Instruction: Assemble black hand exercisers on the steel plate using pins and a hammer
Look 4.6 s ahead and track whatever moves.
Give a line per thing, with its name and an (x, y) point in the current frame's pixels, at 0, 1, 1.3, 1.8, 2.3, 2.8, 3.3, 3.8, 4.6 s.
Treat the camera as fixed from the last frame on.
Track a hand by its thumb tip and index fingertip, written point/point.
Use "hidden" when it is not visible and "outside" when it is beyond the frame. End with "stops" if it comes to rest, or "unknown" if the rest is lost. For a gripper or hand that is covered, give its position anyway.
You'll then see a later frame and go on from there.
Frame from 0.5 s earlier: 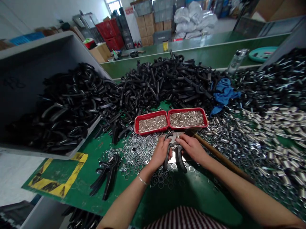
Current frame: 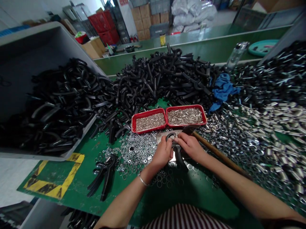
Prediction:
wooden-handled hammer: (216, 153) (216, 153) (216, 153) (216, 153) (216, 153) (216, 154) (216, 156) (216, 157) (213, 160)
black pistol-grip handle: (178, 153) (178, 163) (174, 155) stops
black hooked lever: (168, 147) (171, 153) (167, 147) stops
left hand: (172, 138)/(172, 141) (182, 161)/(173, 148) (176, 138)/(169, 133) (174, 117)/(174, 118) (176, 117)/(176, 120) (160, 123)/(162, 119) (158, 136)/(157, 136) (172, 145)/(170, 146) (178, 157)/(175, 148)
right hand: (176, 139)/(179, 144) (174, 150)/(175, 151) (182, 115)/(184, 117) (180, 115)/(181, 115) (185, 114)/(183, 113) (183, 133)/(183, 135) (181, 138)/(182, 140) (198, 142)/(203, 140) (199, 148)/(191, 139)

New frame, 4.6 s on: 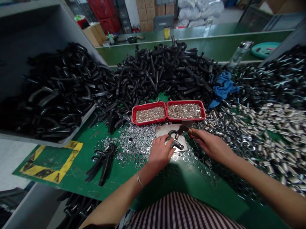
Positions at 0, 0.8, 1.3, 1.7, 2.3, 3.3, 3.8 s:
wooden-handled hammer: (210, 147) (237, 138) (231, 134) stops
red-handled screwdriver: (192, 134) (192, 134) (192, 127) (182, 126) (169, 130) (195, 134) (195, 134)
black pistol-grip handle: (174, 146) (168, 144) (168, 143) (166, 141) (166, 142) stops
black hooked lever: (167, 139) (176, 142) (178, 143) (178, 143) (178, 146) (177, 142) (177, 142)
left hand: (175, 148)/(174, 139) (168, 138)/(165, 130) (170, 143)/(167, 136) (171, 142)/(167, 136) (170, 142)/(166, 137) (142, 114)/(143, 114) (141, 113)/(142, 114)
right hand: (197, 140)/(190, 131) (221, 122)/(221, 115) (190, 129)/(193, 127) (177, 128)/(177, 129) (167, 132)/(169, 131) (157, 111)/(159, 112) (162, 112)/(161, 113)

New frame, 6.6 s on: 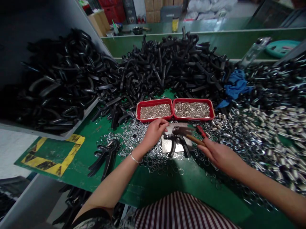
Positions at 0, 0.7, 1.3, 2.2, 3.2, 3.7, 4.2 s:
wooden-handled hammer: (204, 146) (213, 148) (212, 142) (204, 136) (270, 153) stops
black pistol-grip handle: (173, 143) (174, 143) (172, 143) (172, 143) (103, 161) stops
black hooked lever: (184, 142) (184, 143) (183, 142) (182, 144) (110, 161) stops
black hooked lever: hidden hidden hidden hidden (111, 119) (128, 115) (145, 110)
left hand: (167, 125)/(168, 126) (175, 126)/(175, 128) (176, 128)/(175, 129) (179, 146)/(172, 141) (111, 128)/(108, 126) unknown
right hand: (200, 147)/(203, 150) (207, 145)/(207, 152) (207, 140)/(207, 149) (198, 138)/(201, 142) unknown

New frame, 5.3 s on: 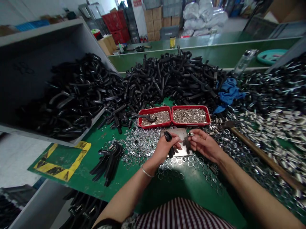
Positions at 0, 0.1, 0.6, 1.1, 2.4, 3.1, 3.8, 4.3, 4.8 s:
black pistol-grip handle: (170, 142) (173, 142) (172, 143) (171, 145) (172, 136) (162, 136) (171, 135) (176, 140) (171, 139)
silver metal sleeve: (191, 134) (191, 135) (186, 140) (184, 141) (180, 135) (157, 123) (167, 127) (175, 134) (166, 126)
left hand: (178, 137)/(176, 137) (183, 138)/(181, 136) (183, 140)/(182, 138) (181, 143)/(181, 140) (176, 137)/(172, 129) (165, 126)/(167, 128) (172, 127)/(174, 128) (179, 133)/(180, 135) (172, 125)/(173, 128)
right hand: (195, 137)/(194, 133) (193, 135)/(193, 133) (188, 140)/(189, 138) (186, 142)/(184, 140) (185, 134)/(188, 132) (189, 157)/(189, 158) (178, 131)/(177, 131) (181, 138)/(180, 142) unknown

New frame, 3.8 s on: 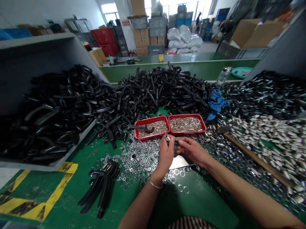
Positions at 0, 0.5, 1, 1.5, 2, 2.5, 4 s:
black pistol-grip handle: (173, 146) (179, 150) (173, 150) (174, 151) (172, 150) (174, 147) (176, 151)
silver metal sleeve: (167, 138) (177, 145) (166, 136) (166, 137) (167, 137) (171, 138) (170, 142)
black knob with metal rod: hidden hidden hidden (180, 139) (178, 145) (180, 147) (180, 150)
left hand: (173, 138)/(175, 138) (182, 144)/(182, 145) (173, 135)/(173, 138) (172, 136)/(174, 138) (174, 137)/(174, 139) (177, 140)/(176, 141) (175, 143)/(176, 144)
right hand: (180, 141)/(178, 141) (184, 148)/(182, 153) unknown

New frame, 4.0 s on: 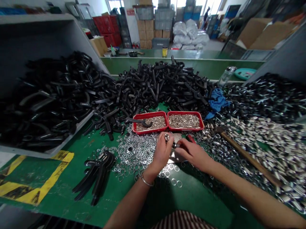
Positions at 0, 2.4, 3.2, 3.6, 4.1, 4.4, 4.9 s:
wooden-handled hammer: (249, 156) hidden (213, 153) (212, 154) (223, 155) stops
black hooked lever: (140, 122) (140, 122) (140, 122) (140, 122) (140, 122) (140, 117) (167, 143)
black pistol-grip handle: (172, 146) (173, 145) (173, 148) (172, 147) (169, 148) (170, 148) (178, 144)
left hand: (171, 138)/(172, 139) (174, 136)/(172, 137) (178, 143)/(173, 141) (178, 155)/(172, 135) (141, 121)/(149, 118) (140, 119)/(147, 115) (175, 137)/(174, 135)

